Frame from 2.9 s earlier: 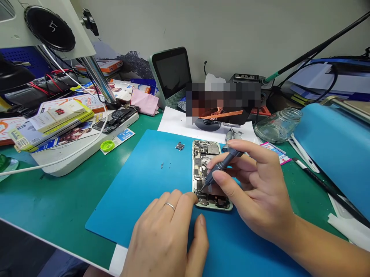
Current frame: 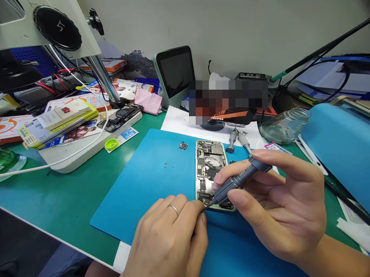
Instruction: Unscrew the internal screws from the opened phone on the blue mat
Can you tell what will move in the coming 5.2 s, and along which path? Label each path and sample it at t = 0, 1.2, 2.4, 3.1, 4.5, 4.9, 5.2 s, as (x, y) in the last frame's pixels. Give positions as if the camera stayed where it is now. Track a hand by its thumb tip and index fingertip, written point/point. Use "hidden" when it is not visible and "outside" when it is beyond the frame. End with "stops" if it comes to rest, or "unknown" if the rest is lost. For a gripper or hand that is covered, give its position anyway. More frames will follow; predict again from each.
left hand: (194, 210)/(204, 210) (193, 210)/(199, 218) (194, 209)/(203, 211) (194, 212)/(203, 215) (196, 209)/(201, 216) (195, 210)/(203, 210) (196, 211)/(204, 212)

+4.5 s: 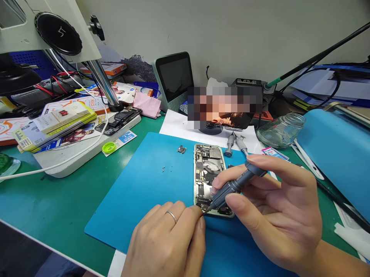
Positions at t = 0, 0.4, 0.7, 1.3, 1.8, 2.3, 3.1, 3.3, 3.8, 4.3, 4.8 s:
left hand: (194, 215)/(199, 223) (193, 215)/(201, 215) (194, 216)/(202, 218) (195, 218)/(202, 220) (193, 216)/(202, 218) (194, 217)/(203, 217) (192, 217)/(202, 220) (193, 218)/(201, 220) (194, 217)/(203, 219) (196, 219)/(205, 220) (198, 221)/(206, 214)
right hand: (227, 194)/(251, 163) (227, 194)/(251, 161) (231, 195)/(256, 163) (229, 193)/(254, 162) (229, 195)/(254, 164) (227, 195)/(252, 162) (230, 193)/(251, 163) (229, 195)/(253, 161) (223, 193)/(247, 158) (220, 194)/(244, 160) (226, 190)/(245, 157)

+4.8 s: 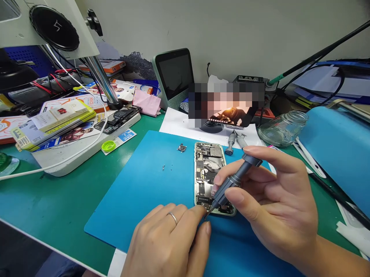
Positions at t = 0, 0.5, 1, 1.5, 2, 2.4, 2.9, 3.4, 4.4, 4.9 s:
dark gray precision screwdriver: (233, 182) (234, 181) (234, 180) (238, 177) (223, 176) (220, 177) (219, 177) (218, 178) (215, 180) (214, 180)
left hand: (199, 219)/(207, 213) (197, 216)/(207, 217) (199, 218)/(207, 216) (204, 222)/(204, 214) (203, 220)/(206, 197) (202, 219)/(206, 203) stops
right hand: (228, 188)/(249, 154) (230, 188)/(250, 155) (229, 186)/(246, 155) (228, 182)/(256, 149) (216, 185)/(234, 155) (214, 186)/(225, 158) (213, 185)/(224, 157) (214, 187)/(223, 160) (215, 193)/(226, 162) (215, 193)/(224, 161)

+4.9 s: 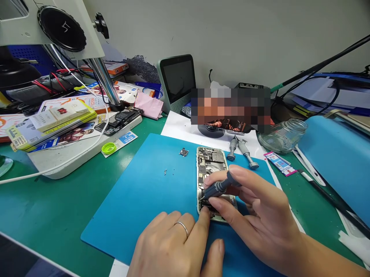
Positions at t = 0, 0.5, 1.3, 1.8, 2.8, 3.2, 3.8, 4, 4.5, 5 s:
left hand: (204, 227)/(209, 210) (205, 226)/(205, 231) (206, 228)/(209, 210) (206, 229)/(209, 211) (205, 228)/(209, 210) (204, 228)/(208, 224) (206, 229)/(209, 209) (207, 233)/(210, 211) (208, 236)/(209, 212) (207, 232)/(210, 212)
right hand: (218, 200)/(233, 169) (217, 206)/(233, 172) (219, 199)/(235, 163) (218, 199)/(232, 164) (218, 201)/(231, 170) (220, 203)/(224, 180) (226, 198)/(222, 174) (224, 198)/(223, 169) (228, 202)/(217, 180) (226, 202)/(217, 185)

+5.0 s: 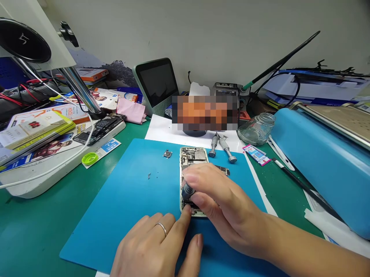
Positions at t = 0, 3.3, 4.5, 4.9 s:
dark gray precision screwdriver: (188, 190) (197, 179) (203, 164) (206, 168)
right hand: (198, 196)/(179, 182) (198, 193)/(202, 159) (203, 174)/(211, 134) (205, 173)/(208, 136)

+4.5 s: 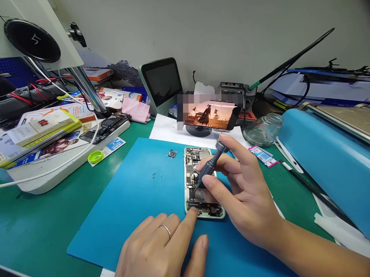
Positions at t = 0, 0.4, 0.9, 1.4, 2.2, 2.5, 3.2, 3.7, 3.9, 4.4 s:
dark gray precision screwdriver: (210, 165) (213, 169) (213, 169) (212, 170) (216, 165) (230, 179) (239, 190) (241, 179) stops
left hand: (195, 229)/(196, 208) (198, 230)/(197, 204) stops
right hand: (209, 175)/(218, 135) (211, 174)/(215, 137) (211, 174)/(215, 136) (210, 175)/(216, 137) (219, 175)/(212, 148) (226, 179)/(228, 200) (211, 175)/(236, 209) (216, 168)/(253, 198) stops

